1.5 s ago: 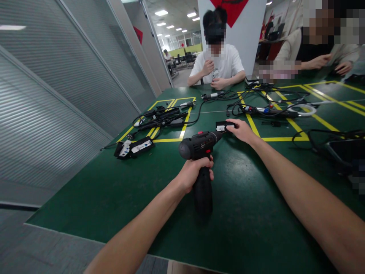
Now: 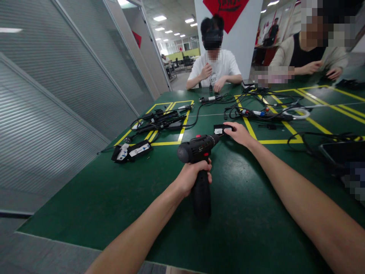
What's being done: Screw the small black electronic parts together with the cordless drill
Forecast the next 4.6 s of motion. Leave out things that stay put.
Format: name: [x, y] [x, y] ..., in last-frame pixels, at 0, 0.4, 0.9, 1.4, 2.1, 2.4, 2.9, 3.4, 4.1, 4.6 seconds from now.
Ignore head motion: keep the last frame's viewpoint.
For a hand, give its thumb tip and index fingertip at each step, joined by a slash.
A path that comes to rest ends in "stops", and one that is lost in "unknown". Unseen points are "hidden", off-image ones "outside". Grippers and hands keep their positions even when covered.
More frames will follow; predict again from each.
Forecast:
black cordless drill: [198, 159] [198, 159] [198, 159] [198, 158] [199, 159] [198, 159] [199, 159] [197, 163] [220, 193] [227, 204]
left hand: [211, 167]/[212, 162] [211, 166]/[212, 163] [211, 166]/[212, 162] [211, 167]/[211, 163] [211, 167]/[212, 163] [211, 167]/[212, 163] [212, 166]/[214, 160] [211, 173]/[215, 163] [223, 207]/[224, 188] [225, 229]/[232, 193]

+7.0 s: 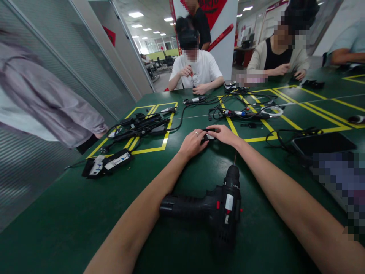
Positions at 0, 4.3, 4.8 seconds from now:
right hand: [209, 132]/[206, 128] [223, 129]/[222, 134] unknown

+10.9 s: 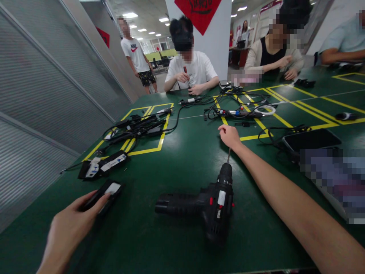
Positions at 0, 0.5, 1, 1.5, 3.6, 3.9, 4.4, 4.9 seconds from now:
black cordless drill: [208, 203] [208, 203] [208, 203] [208, 203] [254, 155] [254, 156] [256, 161] [254, 160]
small black part with white label: [104, 197] [193, 139] [203, 135] [203, 135] [203, 137] [203, 136] stops
left hand: [110, 192]/[105, 190] [196, 142]/[195, 136] [205, 139]/[207, 130] [207, 140]/[205, 127] unknown
right hand: [223, 130]/[218, 130] [223, 130]/[218, 130] [223, 130]/[218, 130] [223, 130]/[218, 130] [242, 157]/[236, 154] [242, 156]/[236, 157] [238, 164]/[233, 163] [234, 162]/[233, 162]

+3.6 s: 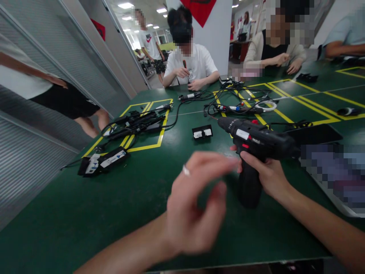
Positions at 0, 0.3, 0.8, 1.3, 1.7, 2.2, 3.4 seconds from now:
black cordless drill: [254, 151] [254, 151] [256, 156] [254, 155] [249, 154] [249, 155] [228, 151]
right hand: [242, 152]/[236, 149] [242, 151]/[236, 152] [239, 159]/[233, 158] [234, 157]/[233, 157] [231, 157]/[230, 158] [232, 158]/[229, 159] [211, 156]/[213, 156]

